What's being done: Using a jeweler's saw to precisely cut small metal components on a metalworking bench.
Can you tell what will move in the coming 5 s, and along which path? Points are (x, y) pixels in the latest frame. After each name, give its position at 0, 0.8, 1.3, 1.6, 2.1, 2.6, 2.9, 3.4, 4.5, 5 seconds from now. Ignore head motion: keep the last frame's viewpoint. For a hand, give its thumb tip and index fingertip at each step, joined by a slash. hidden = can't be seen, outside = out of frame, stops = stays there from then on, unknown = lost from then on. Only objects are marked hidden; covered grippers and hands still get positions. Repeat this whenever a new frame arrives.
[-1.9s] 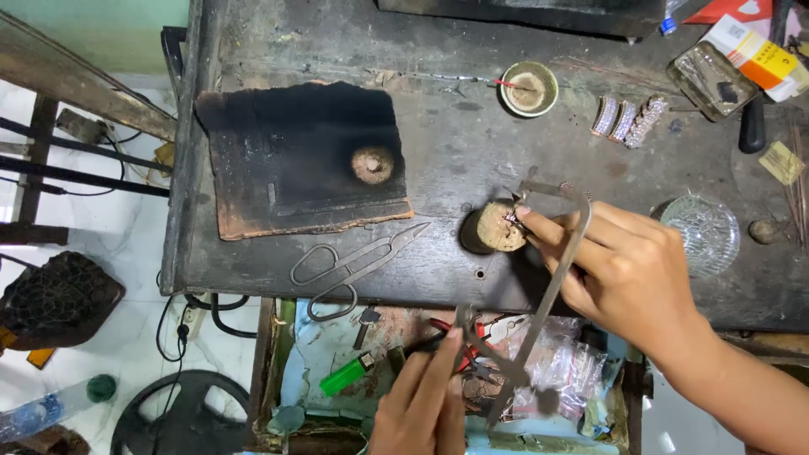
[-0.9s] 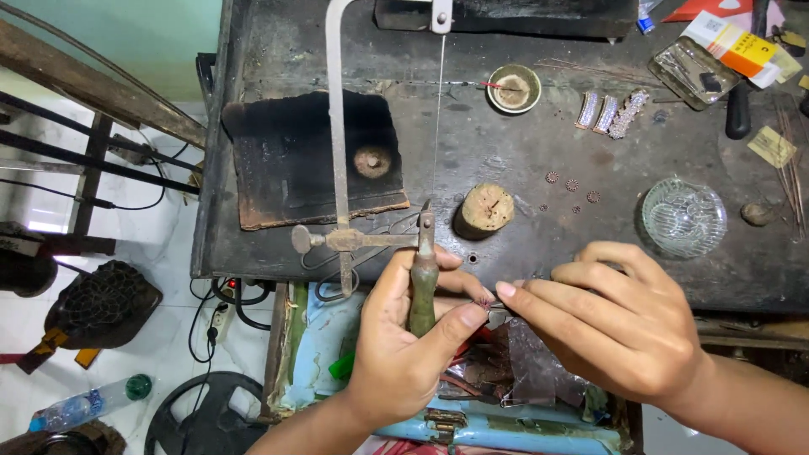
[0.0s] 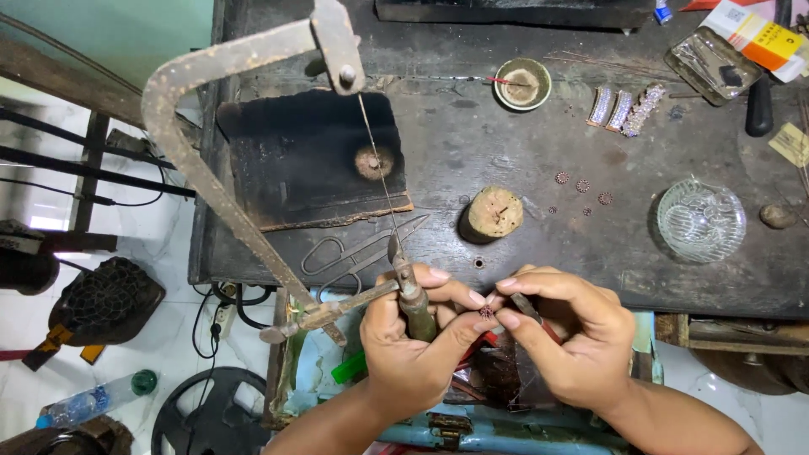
jeweler's saw: (248, 234) (311, 203) (331, 172) (346, 172) (326, 181) (326, 195) (326, 189) (323, 199) (362, 197) (366, 202)
small red-handled pliers: (533, 316) (524, 304) (522, 311) (516, 300) (528, 284) (518, 288) (526, 294) (517, 315) (522, 309) (524, 307)
tiny copper flower setting: (487, 311) (484, 299) (474, 285) (481, 287) (492, 292) (487, 291) (483, 290) (477, 286) stops
left hand: (483, 320)/(442, 284) (474, 304)/(447, 269) (468, 289)/(447, 256) (473, 290)/(455, 257) (478, 300)/(448, 267) (478, 297)/(452, 276) (477, 298)/(448, 272) (470, 294)/(445, 274) (474, 287)/(460, 273) (466, 286)/(457, 271)
right hand: (505, 310)/(508, 288) (494, 299)/(501, 281) (495, 294)/(501, 272) (491, 293)/(491, 281) (504, 289)/(509, 267) (498, 288)/(502, 269) (502, 287)/(504, 266) (492, 308)/(491, 276) (491, 298)/(491, 268) (494, 300)/(489, 287)

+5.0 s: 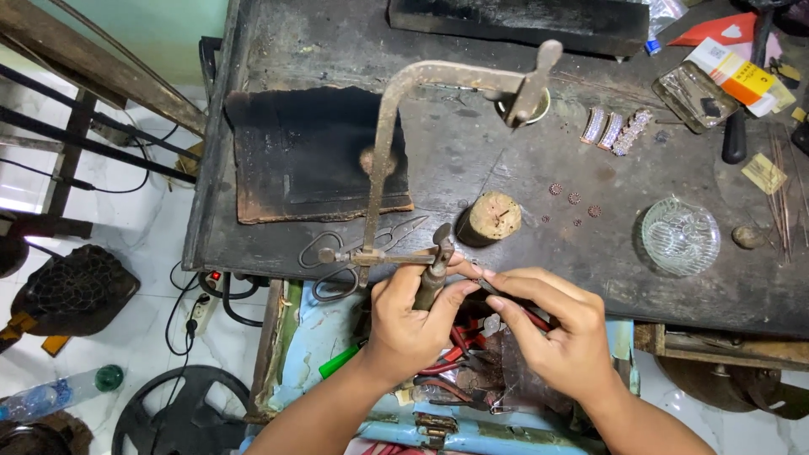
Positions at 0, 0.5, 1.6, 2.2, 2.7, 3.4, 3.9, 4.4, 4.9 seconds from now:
jeweler's saw: (375, 196) (379, 199) (535, 242) (546, 242) (544, 241) (548, 239) (545, 239) (539, 253) (535, 265)
small red-handled pliers: (521, 306) (521, 303) (518, 226) (515, 221) stops
tiny copper flower setting: (479, 281) (480, 278) (501, 211) stops
left hand: (468, 283)/(459, 268) (472, 282)/(466, 266) (459, 323)/(461, 278) (465, 329)/(472, 277) (471, 329)/(477, 273) (471, 325)/(474, 270) (466, 317)/(475, 269) (465, 330)/(468, 284) (458, 340)/(461, 299)
right hand: (492, 299)/(488, 286) (498, 295)/(496, 271) (522, 225)/(514, 213) (519, 227)/(516, 211) (525, 227)/(524, 224) (526, 231)/(517, 218) (527, 233)/(519, 219) (521, 230)/(516, 218) (524, 228)/(526, 216)

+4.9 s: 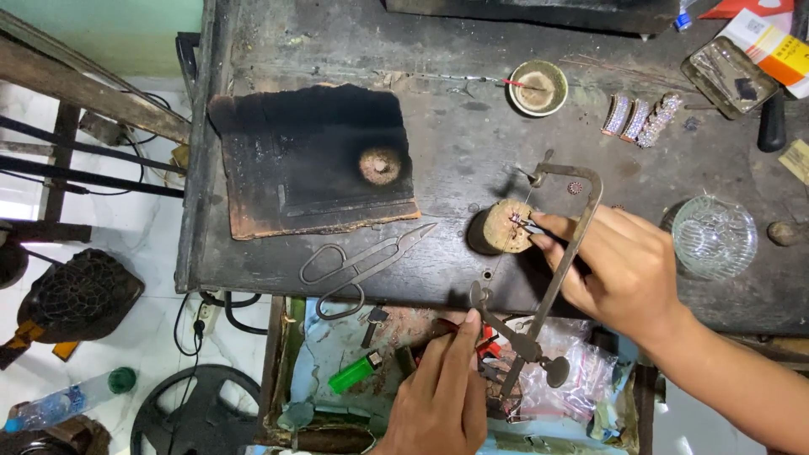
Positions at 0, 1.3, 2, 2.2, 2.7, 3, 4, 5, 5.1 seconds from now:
jeweler's saw: (557, 281) (555, 295) (549, 289) (564, 260) (535, 288) (532, 287) (448, 260) (437, 240) (437, 251)
left hand: (474, 363)/(476, 319) (476, 375)/(479, 324) (468, 374)/(476, 323) (482, 344)/(483, 294) (468, 370)/(470, 321) (467, 373)/(470, 323) (459, 360)/(468, 328) (455, 345)/(461, 306) (456, 355)/(468, 320)
right hand: (545, 240)/(546, 226) (542, 239)/(549, 228) (540, 241)/(548, 227) (542, 239)/(548, 229) (541, 236)/(553, 231) (542, 235)/(561, 239) (535, 236)/(545, 227) stops

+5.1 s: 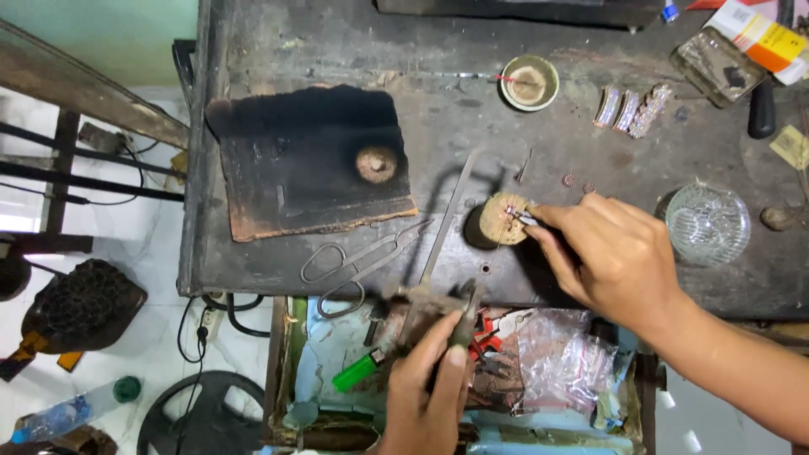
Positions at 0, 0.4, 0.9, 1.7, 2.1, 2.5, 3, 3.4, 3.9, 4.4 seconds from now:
jeweler's saw: (436, 246) (561, 254) (568, 256) (549, 276) (556, 284) (559, 269) (551, 287) (555, 282) (538, 285) (543, 278)
left hand: (458, 348)/(469, 315) (466, 336)/(471, 294) (478, 333)/(483, 288) (469, 354)/(473, 310) (470, 360)/(474, 319) (474, 349)/(479, 304) (464, 359)/(470, 319) (468, 357)/(475, 314) (460, 361)/(468, 322) (468, 349)/(475, 308)
right hand: (530, 227)/(542, 217) (536, 232)/(529, 211) (544, 237)/(528, 212) (539, 232)/(526, 209) (535, 231)/(528, 208) (538, 236)/(527, 212) (538, 235)/(524, 209) (540, 236)/(525, 210) (534, 231)/(524, 210) (534, 230)/(526, 212)

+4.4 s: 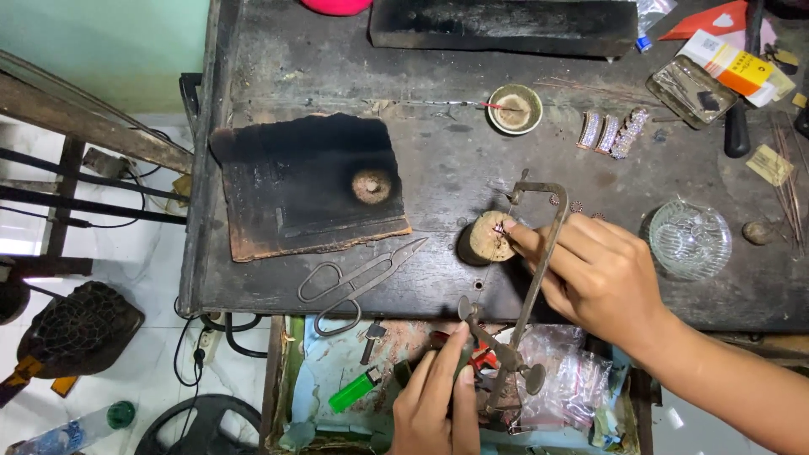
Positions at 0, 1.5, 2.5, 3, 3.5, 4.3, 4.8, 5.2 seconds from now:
jeweler's saw: (532, 293) (388, 201) (360, 216) (378, 225) (366, 236) (541, 280) (550, 264) (549, 263)
small red-handled pliers: (517, 244) (550, 346) (521, 351) (522, 348) (527, 350) (524, 242) stops
tiny copper flower setting: (499, 227) (499, 333) (473, 328) (474, 328) (478, 326) (504, 227) stops
left hand: (461, 364)/(468, 324) (492, 341)/(477, 293) (471, 335)/(452, 297) (471, 331)/(461, 298) (475, 332)/(467, 308) (450, 369)/(462, 321) (471, 353)/(476, 299) (474, 355)/(476, 300)
right hand: (522, 248)/(514, 230) (532, 352)/(523, 330) (497, 349)/(485, 331) (495, 346)/(485, 329) (496, 345)/(492, 327) (520, 249)/(525, 246) (526, 249)/(516, 231) (524, 248)/(519, 230)

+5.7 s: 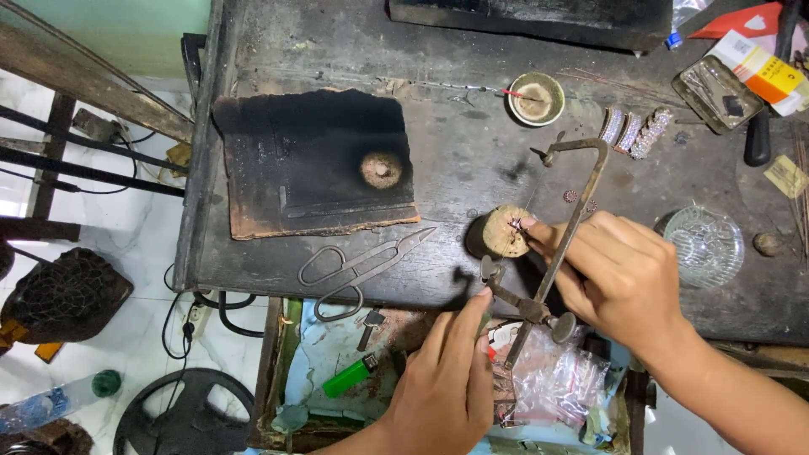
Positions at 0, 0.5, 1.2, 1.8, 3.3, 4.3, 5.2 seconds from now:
jeweler's saw: (560, 253) (560, 259) (563, 258) (557, 275) (541, 283) (540, 290) (536, 267)
left hand: (482, 349)/(488, 292) (484, 353)/(488, 296) (482, 351)/(487, 296) (476, 358)/(479, 312) (466, 370)/(469, 316) (462, 373)/(472, 328) (472, 361)/(473, 310)
right hand: (541, 242)/(536, 232) (540, 243)/(531, 229) (538, 242)/(532, 227) (539, 241)/(531, 227) (542, 240)/(538, 221) (539, 243)/(545, 228) (540, 239)/(558, 247)

